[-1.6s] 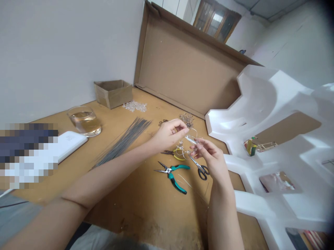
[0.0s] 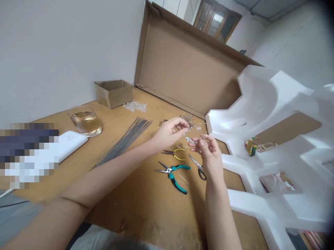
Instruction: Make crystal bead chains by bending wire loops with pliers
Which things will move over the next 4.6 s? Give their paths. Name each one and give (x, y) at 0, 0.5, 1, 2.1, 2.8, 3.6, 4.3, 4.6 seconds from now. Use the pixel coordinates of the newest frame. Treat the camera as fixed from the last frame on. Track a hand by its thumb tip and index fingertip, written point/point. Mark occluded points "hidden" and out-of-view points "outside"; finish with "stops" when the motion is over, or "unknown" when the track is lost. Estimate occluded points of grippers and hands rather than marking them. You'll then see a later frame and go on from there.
crystal bead chain: (191, 135) (191, 135) (191, 135) (186, 140) (181, 147) (156, 170) (154, 180) (151, 187)
left hand: (187, 130)/(188, 128) (187, 130)/(188, 128) (187, 130)/(188, 128) (188, 127)/(188, 127) (189, 134)/(188, 137) (162, 158)/(158, 162) (156, 174)/(157, 174) (155, 177)/(157, 178)
right hand: (202, 140)/(202, 137) (202, 140)/(203, 137) (202, 140)/(203, 137) (196, 142)/(196, 140) (191, 146)/(190, 142) (164, 164)/(163, 163) (160, 173)/(160, 178) (168, 170)/(166, 172)

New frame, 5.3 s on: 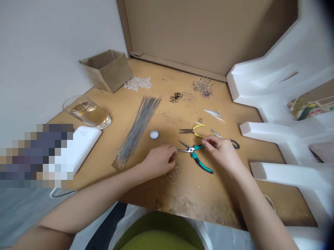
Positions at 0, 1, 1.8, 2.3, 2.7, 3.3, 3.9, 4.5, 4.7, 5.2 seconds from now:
left hand: (171, 160)/(174, 159) (171, 144)/(172, 145) (168, 138)/(170, 136) (170, 139)/(172, 137) (178, 135)/(181, 135) (195, 126)/(194, 127) (203, 128)/(199, 127) (206, 128)/(203, 127) (208, 133)/(206, 130) (204, 129)/(201, 128)
right hand: (204, 142)/(202, 143) (217, 131)/(214, 133) (230, 123)/(227, 122) (218, 122)/(217, 119) (215, 127)/(211, 126) (200, 127)/(199, 129) (205, 132)/(204, 131) (208, 132)/(208, 130) (205, 133)/(209, 123) (204, 136)/(203, 119)

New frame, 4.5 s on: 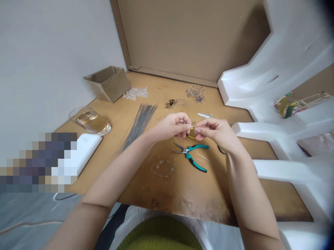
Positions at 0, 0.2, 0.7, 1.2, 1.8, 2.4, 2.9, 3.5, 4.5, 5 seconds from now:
teal-handled pliers: (189, 153) (189, 153) (189, 153) (189, 153) (189, 153) (189, 153) (190, 154) (224, 137) stops
left hand: (193, 128)/(190, 127) (195, 131)/(193, 130) (190, 128)/(188, 127) (192, 127)/(189, 127) (192, 124)/(190, 128) (191, 121)/(189, 123) (193, 125)/(189, 126) (187, 116)/(184, 119) (191, 123)/(187, 125) (191, 124)/(188, 127)
right hand: (194, 130)/(196, 129) (192, 132)/(196, 123) (189, 134)/(190, 120) (188, 132)/(190, 119) (191, 126)/(192, 134) (192, 134)/(190, 131) (197, 163)/(192, 151) (233, 145)/(209, 137) (227, 138)/(227, 129) (229, 139)/(226, 129)

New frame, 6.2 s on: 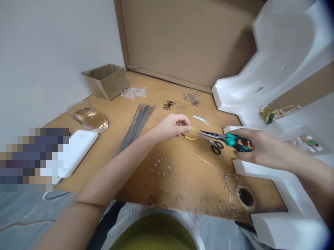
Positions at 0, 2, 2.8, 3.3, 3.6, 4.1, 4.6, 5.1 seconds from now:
teal-handled pliers: (229, 140) (224, 146) (204, 159) (196, 158) (191, 150) stops
thin wire piece: (192, 128) hidden (193, 127) (199, 131) (200, 134) (189, 141) (175, 149) (173, 148)
left hand: (194, 130)/(190, 130) (200, 135)/(195, 140) (194, 125)/(189, 126) (197, 130)/(193, 134) (198, 135)/(194, 138) (187, 141)/(184, 144) (164, 158)/(167, 152) (164, 159)/(165, 158)
right hand: (237, 149)/(229, 142) (234, 153)/(224, 145) (206, 165)/(206, 157) (194, 164)/(196, 152) (210, 142)/(205, 139) (191, 144)/(190, 143) (178, 153)/(178, 153) (176, 159)/(175, 160)

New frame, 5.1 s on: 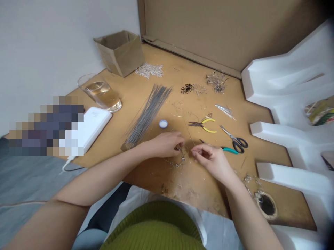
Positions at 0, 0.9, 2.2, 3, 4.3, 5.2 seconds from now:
crystal bead chain: (176, 158) (179, 158) (180, 159) (184, 155) (187, 147) (185, 159)
left hand: (179, 151)/(180, 149) (180, 149)/(182, 150) (185, 150)/(186, 152) (192, 145)/(188, 150) (192, 134)/(189, 139) (194, 148)/(190, 151)
right hand: (194, 153)/(192, 153) (193, 153)/(188, 154) (194, 151)/(192, 146) (200, 145)/(197, 143) (196, 146)/(194, 144) (197, 154)/(195, 151)

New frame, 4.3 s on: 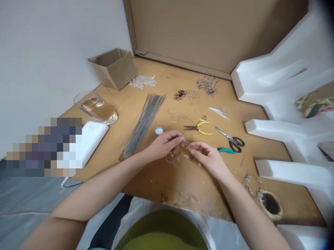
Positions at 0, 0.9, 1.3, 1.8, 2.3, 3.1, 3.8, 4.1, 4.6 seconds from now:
crystal bead chain: (180, 152) (180, 163) stops
left hand: (185, 138)/(183, 144) (189, 152)/(186, 156) (189, 150)/(185, 154) (188, 152)/(185, 154) (187, 155)/(184, 154) (185, 153)/(184, 153) (186, 149)/(184, 149) (186, 150)/(184, 151) (187, 152)/(184, 153)
right hand: (190, 150)/(189, 147) (193, 158)/(191, 155) (194, 155)/(187, 152) (192, 160)/(189, 158) (191, 159)/(188, 158) (192, 157)/(184, 156) (195, 151)/(187, 148) (194, 149)/(189, 148) (195, 150)/(190, 150)

